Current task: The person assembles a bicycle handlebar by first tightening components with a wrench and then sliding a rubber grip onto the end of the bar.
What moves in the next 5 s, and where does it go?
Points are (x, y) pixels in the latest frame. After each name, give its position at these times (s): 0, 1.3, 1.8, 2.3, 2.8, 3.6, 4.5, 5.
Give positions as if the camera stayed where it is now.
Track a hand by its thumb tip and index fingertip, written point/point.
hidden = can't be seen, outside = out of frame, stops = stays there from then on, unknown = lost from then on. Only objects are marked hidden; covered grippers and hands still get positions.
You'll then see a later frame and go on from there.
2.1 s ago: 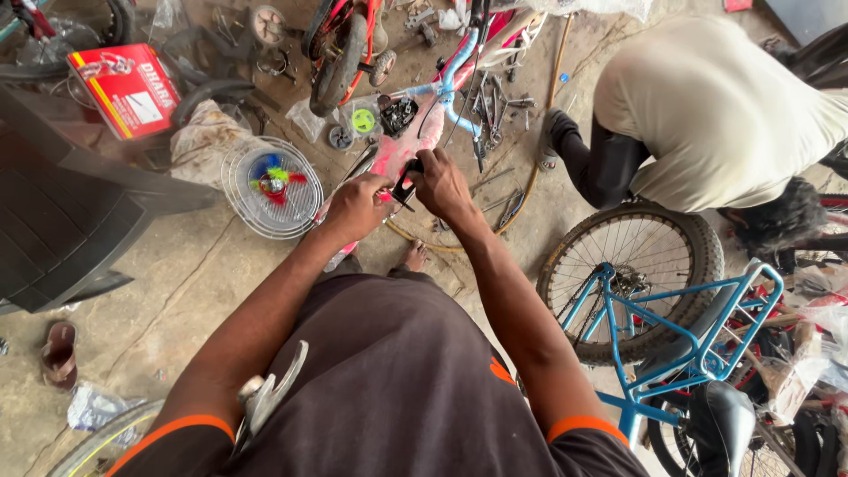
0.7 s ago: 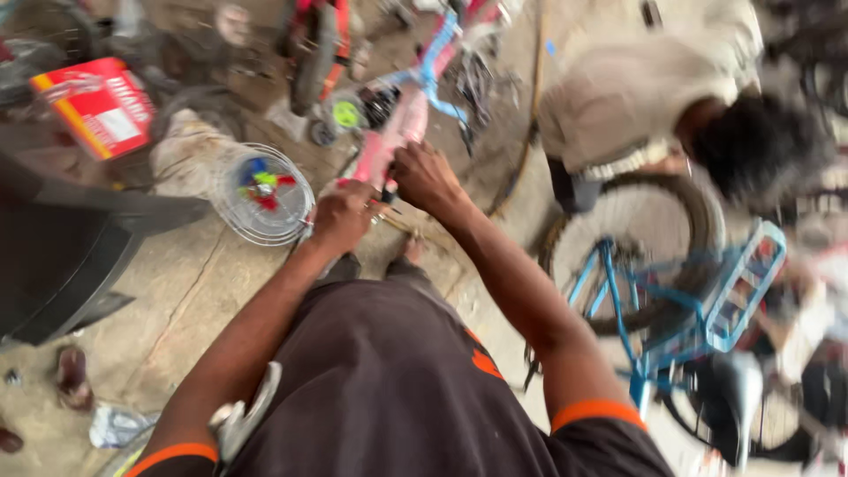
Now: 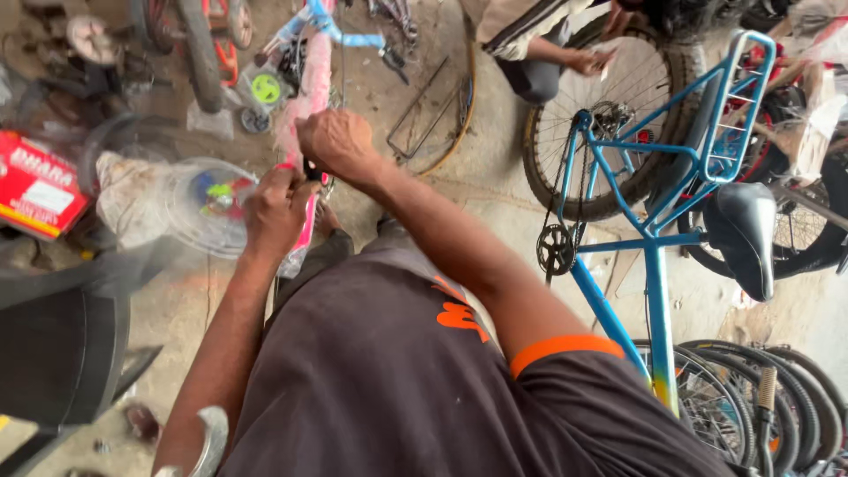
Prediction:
large flat open-ended wrench: (209, 444) (209, 444) (209, 444) (209, 444) (209, 444) (209, 444) outside (317, 222)
silver ring spanner: (285, 193) (287, 187) (283, 184) (285, 182) (286, 184) (274, 193) (225, 219) (191, 271)
pink children's bicycle: (310, 113) (313, 109) (311, 104) (314, 98) (316, 100) (302, 108) (281, 122) (281, 122)
black headset nut with bracket: (311, 162) (311, 161) (308, 157) (310, 156) (311, 158) (302, 144) (296, 148) (296, 148)
left hand: (315, 185)/(299, 184) (311, 185)/(296, 178) (309, 182)/(295, 175) (311, 180)/(295, 174) (311, 182)/(296, 175) (301, 183)/(287, 172) (257, 207)/(256, 215) (197, 250)/(235, 256)
right hand: (297, 125)/(321, 139) (297, 139)/(319, 145) (288, 128)/(316, 139) (301, 138)/(305, 135) (297, 128)/(307, 124) (298, 162)/(299, 147) outside (367, 243)/(356, 246)

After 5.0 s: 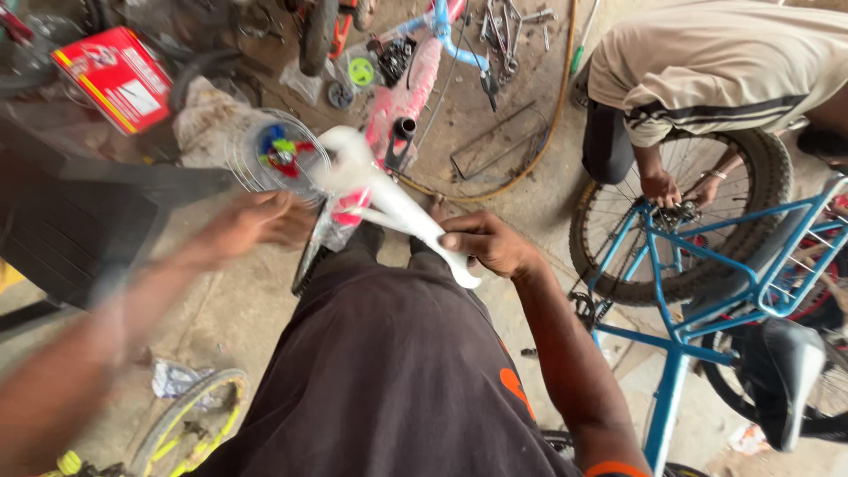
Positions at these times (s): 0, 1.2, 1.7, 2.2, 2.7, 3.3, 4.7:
large flat open-ended wrench: (400, 207) (464, 145) (464, 139) (466, 162) (464, 160) (462, 155) (467, 204)
silver ring spanner: (272, 212) (348, 190) (351, 185) (360, 179) (364, 182) (362, 170) (360, 186)
pink children's bicycle: (401, 106) (401, 104) (403, 100) (405, 98) (406, 98) (408, 90) (404, 102)
left hand: (286, 195)/(311, 212) (400, 194)/(383, 155) (384, 184)/(386, 170) (397, 188)/(398, 165) (400, 183)/(400, 170) (398, 181)/(398, 173) (390, 188)/(390, 178)
right hand: (441, 242)/(427, 241) (455, 143)/(455, 150) (454, 137)/(456, 140) (457, 154)/(457, 155) (458, 147)/(460, 151) (459, 151)/(460, 154) (460, 177)/(460, 179)

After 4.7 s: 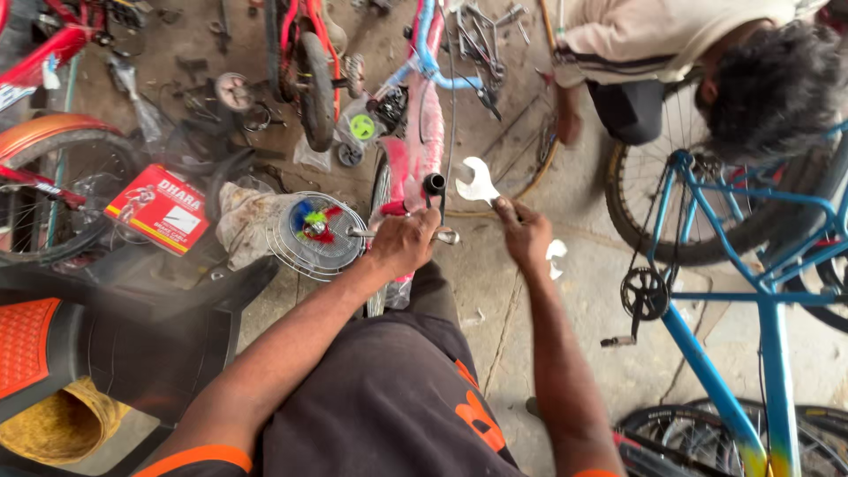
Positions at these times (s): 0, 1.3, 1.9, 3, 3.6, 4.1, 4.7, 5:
large flat open-ended wrench: (510, 216) (505, 190) (499, 210) (469, 284) (501, 237) (477, 266) (483, 206) (486, 208)
silver ring spanner: (403, 235) (396, 230) (396, 231) (403, 237) (403, 238) (344, 249) (392, 234) (393, 231)
left hand: (431, 228)/(429, 219) (432, 241)/(429, 223) (434, 229)/(425, 222) (426, 237)/(427, 220) (437, 231)/(428, 219) (365, 242)/(355, 248) (432, 225)/(429, 217) (431, 225)/(425, 218)
right hand: (495, 197)/(495, 197) (481, 182)/(492, 185) (470, 200)/(482, 190) (466, 267)/(460, 274) (487, 232)/(492, 228) (466, 261)/(472, 265) (479, 206)/(482, 197) (476, 207)/(479, 195)

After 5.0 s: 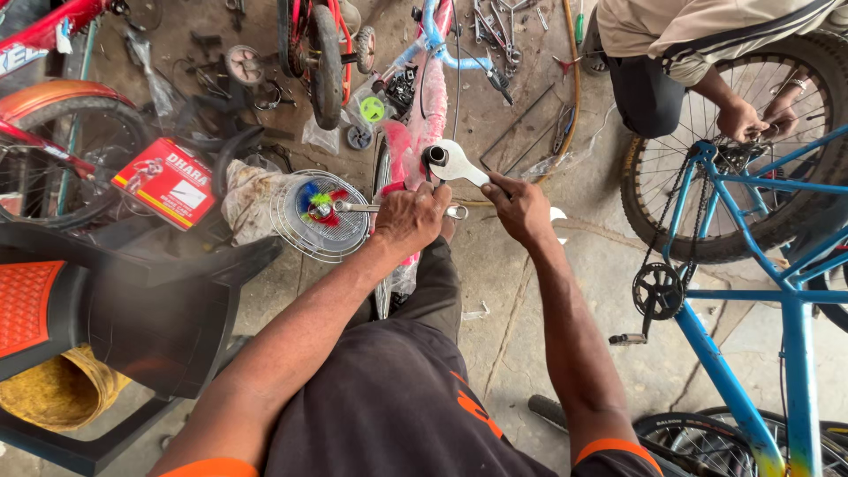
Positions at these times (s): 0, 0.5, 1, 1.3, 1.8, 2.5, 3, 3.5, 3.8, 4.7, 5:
large flat open-ended wrench: (496, 191) (493, 209) (513, 196) (507, 224) (496, 191) stops
silver ring spanner: (400, 209) (400, 214) (408, 154) (426, 170) (407, 181) (416, 172) (422, 194) (368, 261) (363, 264) (402, 245) (351, 227)
light blue handlebar with black grips: (435, 44) (435, 44) (435, 44) (435, 44) (435, 44) (439, 47) (430, 75) (522, 141) (562, 224) (530, 255) (467, 233)
pink children's bicycle: (424, 122) (424, 125) (438, 93) (428, 101) (429, 87) (429, 86) (427, 122) (427, 134) (427, 134) (418, 140) (379, 156)
left hand: (440, 204)/(434, 198) (445, 221)/(438, 203) (429, 147)/(422, 140) (446, 163)/(445, 154) (435, 175)/(437, 163) (437, 168)/(441, 157) (449, 186)/(450, 173) (381, 248)/(395, 243) (381, 260)/(378, 252) (427, 243)/(431, 224) (350, 199)/(380, 178)
right hand: (486, 186)/(490, 175) (479, 196)/(488, 185) (510, 187)/(508, 193) (507, 217)/(508, 215) (470, 49)/(476, 47) (436, 81)/(438, 72) (433, 115)/(419, 97) (535, 131)/(539, 97) (573, 199)/(571, 174) (536, 220)/(528, 197) (524, 188)/(486, 170)

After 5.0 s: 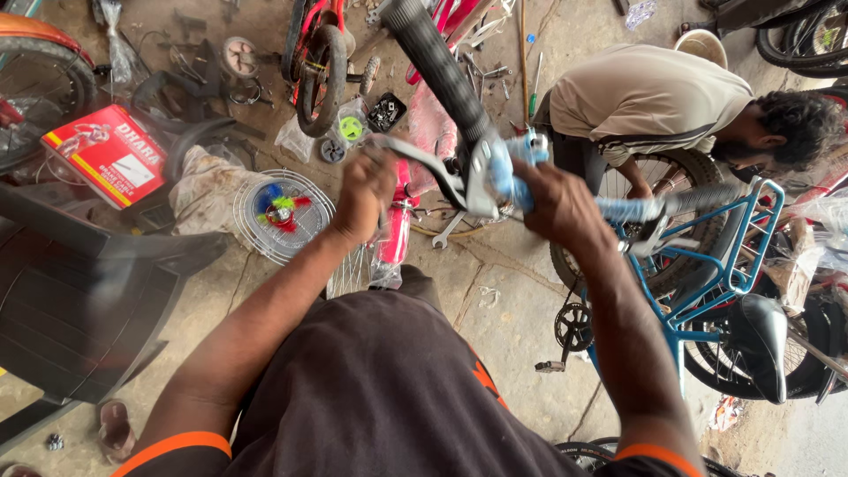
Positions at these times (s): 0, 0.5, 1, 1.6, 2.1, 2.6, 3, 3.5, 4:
silver ring spanner: (371, 186) (380, 122) (420, 115) (362, 94) (362, 63) (364, 78) (366, 91) (372, 134) (364, 74)
light blue handlebar with black grips: (530, 179) (478, 162) (449, 151) (408, 152) (422, 143) (436, 145) (421, 135) (451, 131) (468, 143)
left hand: (385, 155)/(408, 149) (398, 71)/(418, 84) (450, 69)/(495, 57) (355, 35)/(415, 45) (363, 11)/(413, 23) outside/(385, 25) (357, 29)/(413, 42) (369, 71)/(411, 74) outside/(404, 11)
right hand: (526, 190)/(503, 165) (523, 185)/(492, 141) (514, 166)/(499, 131) (512, 170)/(474, 132) (511, 151)/(488, 124) (511, 163)/(484, 111) (513, 155)/(483, 128) (506, 162)/(483, 119) (502, 100)/(516, 102)

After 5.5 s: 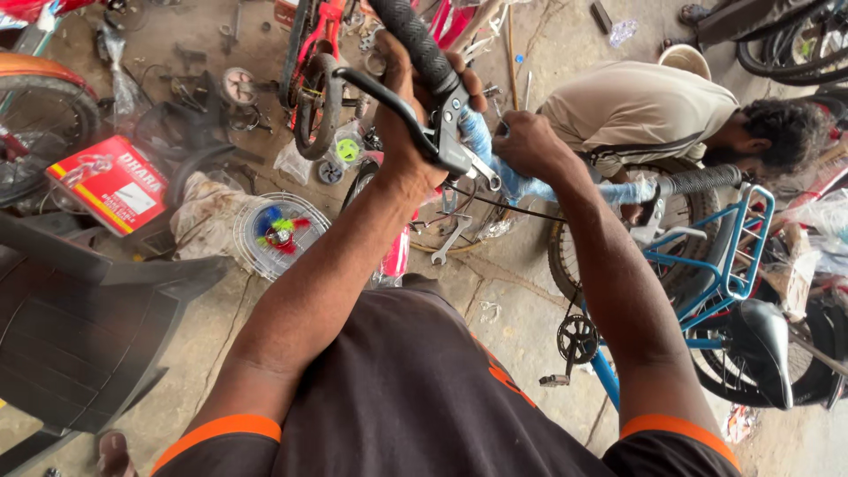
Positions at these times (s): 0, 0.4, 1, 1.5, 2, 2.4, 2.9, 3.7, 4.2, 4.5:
silver ring spanner: (404, 113) hidden hidden hidden hidden hidden hidden (380, 303) (481, 294) (623, 202)
light blue handlebar with black grips: (523, 179) (518, 183) (516, 174) (516, 192) (514, 194) (540, 186) (540, 183) (536, 218) stops
left hand: (379, 46)/(454, 65) (411, 46)/(477, 71) (386, 41)/(456, 67) (395, 59)/(463, 79) (408, 74)/(478, 92) (417, 82)/(484, 102) (400, 103)/(467, 107) (327, 259)/(383, 257) (444, 297)/(466, 265) (458, 192)/(450, 155)
right hand: (498, 144)/(504, 144) (518, 145)/(512, 148) (495, 137)/(501, 137) (478, 120)/(483, 123) (537, 114)/(540, 125) (535, 135)/(543, 136) (523, 140)/(539, 143) (519, 240)/(526, 236) (503, 305)/(495, 293) (594, 207)/(586, 193)

